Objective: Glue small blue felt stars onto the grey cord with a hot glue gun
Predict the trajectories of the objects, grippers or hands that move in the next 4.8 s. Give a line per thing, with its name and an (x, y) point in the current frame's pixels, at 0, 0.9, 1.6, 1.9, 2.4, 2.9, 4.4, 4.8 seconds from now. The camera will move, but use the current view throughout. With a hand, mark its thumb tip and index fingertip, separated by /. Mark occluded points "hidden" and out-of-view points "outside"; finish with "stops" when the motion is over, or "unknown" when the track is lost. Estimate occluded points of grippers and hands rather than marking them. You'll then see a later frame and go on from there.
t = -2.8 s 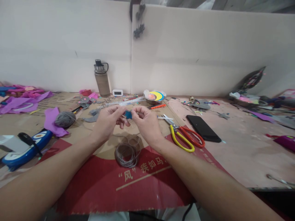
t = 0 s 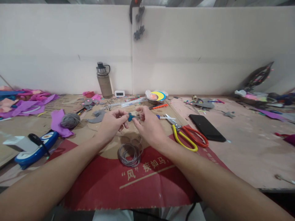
right hand: (134, 118)/(136, 111) (135, 115)/(138, 117) (137, 118)/(137, 119) (137, 118)/(138, 119) (135, 120)/(136, 121) (134, 118)/(134, 115) (136, 116)/(138, 119) (137, 115)/(139, 119)

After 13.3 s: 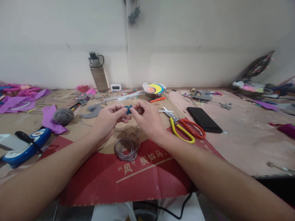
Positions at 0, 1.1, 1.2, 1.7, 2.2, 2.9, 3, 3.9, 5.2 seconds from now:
small blue felt star: (129, 110) (113, 98) (113, 97) (111, 97) (114, 98) stops
blue hot glue gun: hidden (148, 112) (148, 112) (147, 92) (137, 97) (135, 99) (135, 100) (135, 100) (147, 104)
left hand: (129, 109)/(127, 110) (112, 97)/(110, 98) (112, 98)/(110, 98) (112, 97)/(108, 98) (115, 99)/(112, 99) (116, 99)/(112, 100) (116, 99)/(112, 100) (116, 100)/(112, 100) (116, 99)/(114, 100)
right hand: (132, 109)/(134, 112) (147, 115)/(153, 115) (150, 117)/(153, 117) (147, 107)/(144, 98) (137, 110)/(136, 103) (136, 110)/(133, 99) (136, 110)/(134, 98) (136, 111)/(134, 100) (148, 110)/(148, 112)

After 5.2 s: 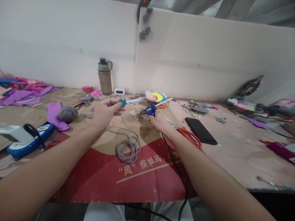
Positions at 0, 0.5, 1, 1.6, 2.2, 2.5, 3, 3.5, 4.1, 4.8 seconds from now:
small blue felt star: (123, 103) (125, 104) (127, 105) (129, 107) (130, 108) (130, 108) (127, 109) (130, 109) (130, 111) (129, 113)
blue hot glue gun: (150, 110) (154, 114) (160, 119) stops
right hand: (150, 116)/(150, 119) (143, 108)/(146, 108) (130, 107)/(131, 107) (133, 105)/(134, 110) (134, 105)/(134, 109) (133, 105)/(134, 109) (131, 107)/(133, 110) (133, 107)/(132, 109) (133, 108)/(132, 111) (132, 111)/(132, 113)

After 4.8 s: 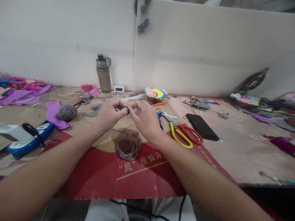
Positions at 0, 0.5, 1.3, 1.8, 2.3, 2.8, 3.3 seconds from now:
left hand: (127, 110)/(126, 111) (130, 107)/(128, 108) (129, 106)/(126, 108) (130, 109)/(129, 109) (126, 104)/(123, 105) (130, 106)/(128, 106) (128, 105)/(125, 106)
right hand: (130, 108)/(131, 110) (132, 105)/(132, 108) (132, 107)/(132, 106) (135, 106)/(135, 109) (132, 107)/(135, 104) (133, 106)/(133, 109) (132, 106)/(134, 106)

